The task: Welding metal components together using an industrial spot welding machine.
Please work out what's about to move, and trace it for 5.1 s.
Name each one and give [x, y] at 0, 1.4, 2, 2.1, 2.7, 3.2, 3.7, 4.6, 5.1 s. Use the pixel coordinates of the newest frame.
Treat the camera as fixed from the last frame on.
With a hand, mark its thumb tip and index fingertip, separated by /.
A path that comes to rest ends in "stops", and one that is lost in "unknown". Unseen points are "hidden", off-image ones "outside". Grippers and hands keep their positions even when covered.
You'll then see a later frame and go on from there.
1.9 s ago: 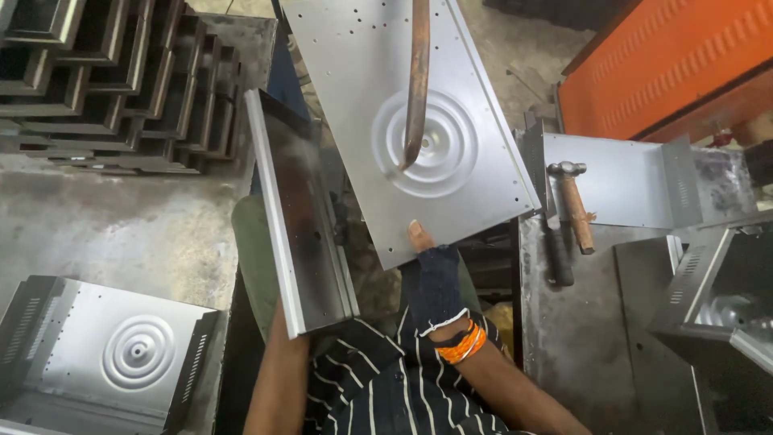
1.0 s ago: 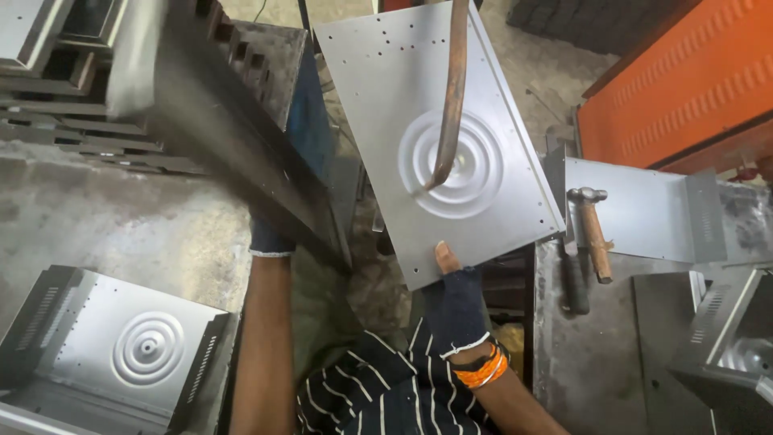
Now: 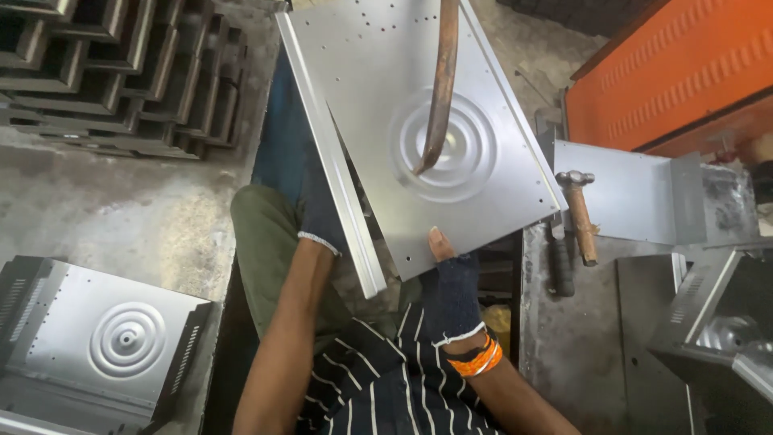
steel chassis with embossed rings: [429, 127] [430, 135] [474, 85] [478, 79] [482, 74] [411, 122] [395, 116] [516, 114] [526, 118]
narrow flanged steel side panel: [329, 157] [334, 139] [374, 95] [376, 89] [387, 89] [335, 163] [346, 200] [498, 207] [513, 213]
left hand: [316, 154]/[348, 169] [364, 185]/[344, 137] [392, 125]/[369, 60] [394, 117]/[374, 52] [407, 120]/[380, 64] [395, 209]/[412, 198] [289, 164]/[251, 140] [388, 136]/[375, 101] [395, 148]/[382, 115]
right hand: [434, 234]/[433, 222] [537, 210]/[511, 185] [578, 157]/[550, 138] [581, 146]/[552, 127] [560, 103]/[540, 88] [582, 113]/[544, 109] [492, 189]/[486, 168] [632, 162]/[616, 149] [642, 157]/[624, 142]

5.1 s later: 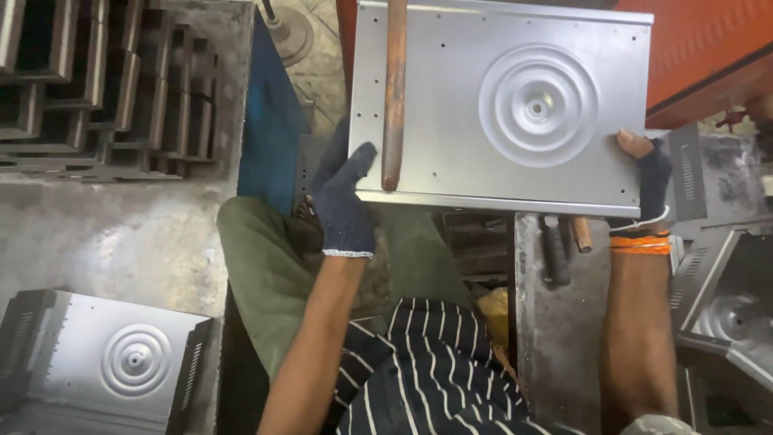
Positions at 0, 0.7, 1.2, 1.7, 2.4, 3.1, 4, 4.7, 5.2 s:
steel chassis with embossed rings: [501, 106] [523, 89] [497, 88] [510, 85] [483, 96] [426, 109] [359, 99] [319, 99] [388, 105]
narrow flanged steel side panel: [498, 205] [519, 190] [500, 188] [515, 185] [486, 193] [435, 204] [359, 194] [319, 194] [382, 200]
left hand: [367, 151]/[351, 117] [433, 206]/[363, 117] [412, 203]/[343, 120] [427, 202]/[358, 117] [401, 204]/[339, 129] [353, 210]/[292, 147] [276, 207]/[226, 150] [227, 200]/[194, 163] [220, 184]/[227, 153]
right hand: [627, 135]/[609, 121] [653, 113]/[633, 102] [633, 111]/[622, 108] [643, 108]/[626, 101] [619, 120]/[613, 119] [572, 108]/[555, 111] [483, 120]/[466, 104] [450, 116]/[437, 99] [523, 127]/[499, 121]

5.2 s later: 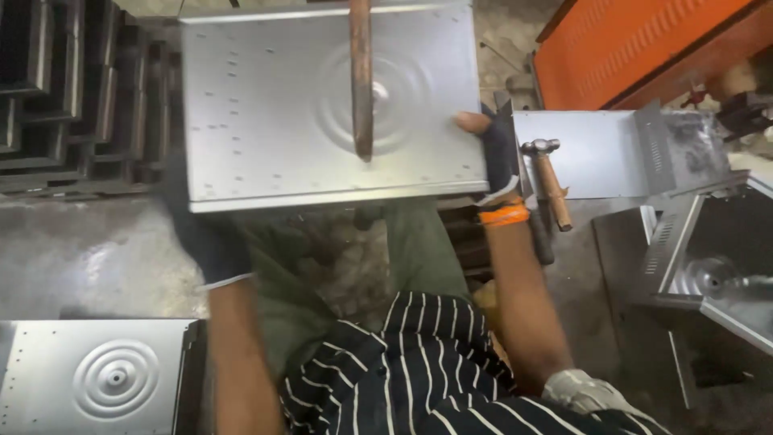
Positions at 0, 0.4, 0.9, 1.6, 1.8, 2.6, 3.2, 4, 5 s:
steel chassis with embossed rings: [335, 106] [401, 128] [401, 145] [392, 166] [403, 166] [402, 163] [403, 165] [407, 164] [413, 161]
narrow flanged steel side panel: [338, 198] [378, 210] [317, 175] [308, 177] [313, 183] [315, 185] [319, 180] [322, 179] [325, 177]
left hand: [176, 194]/[182, 163] [293, 167]/[294, 167] [316, 138]/[306, 129] [309, 121]/[313, 129] [304, 121]/[310, 131] [304, 123]/[310, 129] [308, 123]/[313, 132] [314, 121]/[318, 131] [315, 118]/[320, 127]
right hand: [466, 118]/[446, 114] [467, 167]/[459, 155] [480, 145]/[472, 127] [356, 135]/[396, 156] [358, 131]/[402, 153] [358, 130]/[406, 148] [360, 132]/[403, 147] [367, 128]/[413, 147] [371, 124]/[416, 144]

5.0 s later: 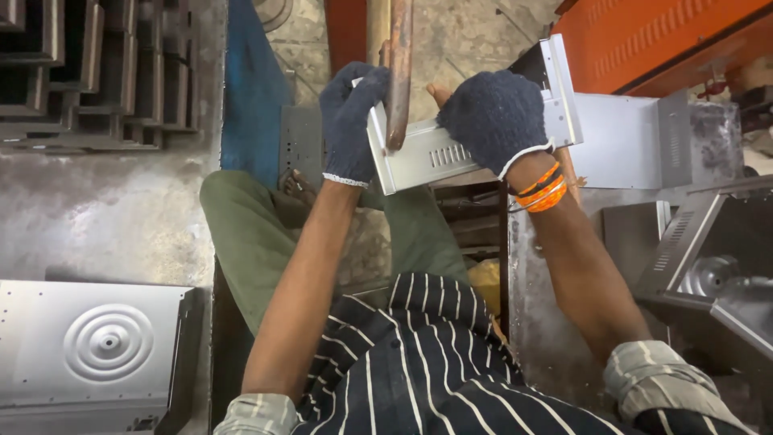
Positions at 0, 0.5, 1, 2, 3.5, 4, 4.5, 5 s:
steel chassis with embossed rings: [473, 133] [474, 117] [468, 109] [471, 166] [312, 115] stops
narrow flanged steel side panel: [378, 143] [378, 124] [374, 116] [366, 182] [419, 146] [421, 136] stops
left hand: [380, 77]/[383, 87] [379, 58]/[381, 70] [374, 48]/[377, 60] [358, 106]/[369, 110] [385, 94]/[365, 108] [388, 76]/[366, 100] [386, 78]/[364, 102] [391, 84]/[372, 103]
right hand: [432, 90]/[473, 116] [434, 73]/[469, 98] [429, 65]/[467, 88] [430, 136]/[469, 158] [433, 71]/[408, 88] [431, 55]/[413, 80] [431, 60]/[424, 91] [433, 62]/[419, 86]

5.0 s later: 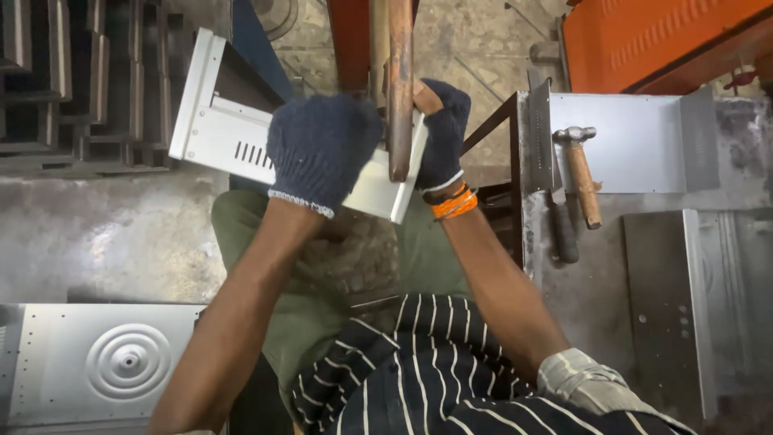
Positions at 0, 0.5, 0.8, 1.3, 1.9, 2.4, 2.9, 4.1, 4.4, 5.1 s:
steel chassis with embossed rings: [296, 143] [304, 128] [304, 115] [309, 131] [303, 150] [372, 263] [679, 319] [665, 313] stops
narrow flanged steel side panel: [412, 167] [415, 149] [418, 137] [415, 150] [410, 172] [501, 271] [730, 383] [628, 314] stops
steel chassis with embossed rings: [103, 365] [103, 365] [103, 365] [103, 365] [103, 365] [103, 365] hidden [66, 386] [66, 387] [82, 427]
left hand: [373, 112]/[355, 130] [372, 85]/[353, 107] [375, 75]/[355, 90] [378, 88]/[360, 106] [369, 120]/[354, 135] [448, 225]/[440, 264] [683, 355]/[695, 342] [190, 313]/[180, 314] [153, 418]/outside outside
right hand: [417, 86]/[405, 110] [421, 67]/[401, 87] [426, 59]/[416, 80] [420, 75]/[401, 89] [419, 96]/[407, 123] [508, 175]/[489, 205] outside [306, 309]/[298, 293] [278, 348]/[274, 335] [110, 383]/[15, 399]

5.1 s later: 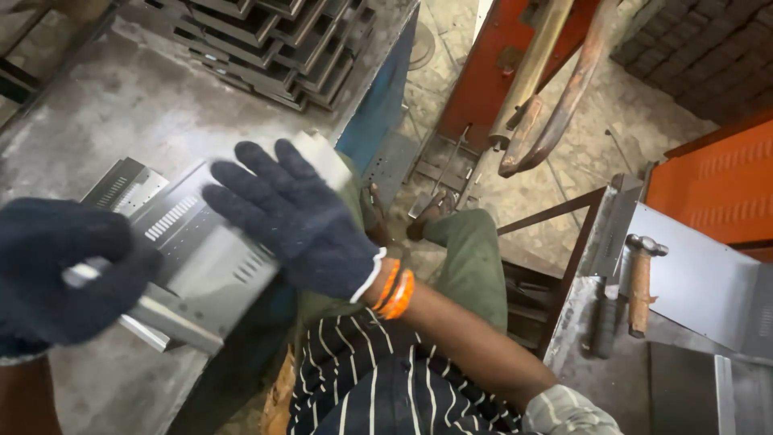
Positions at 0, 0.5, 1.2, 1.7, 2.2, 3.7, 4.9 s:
steel chassis with embossed rings: [217, 248] [427, 74] [721, 149] [597, 132] [616, 132] [598, 127] [598, 122]
narrow flanged steel side panel: hidden hidden hidden outside outside [380, 162] [447, 150]
left hand: [154, 250]/[128, 276] [269, 142]/[265, 107] [562, 236]/[562, 229] [457, 155]/[460, 153] outside [362, 158]/[381, 161] [423, 143]/[439, 162]
right hand: [255, 224]/[213, 192] [381, 228]/[442, 166] [568, 254]/[558, 231] [519, 234]/[517, 218] [523, 242]/[518, 230] [532, 237]/[527, 226] [541, 235]/[530, 226]

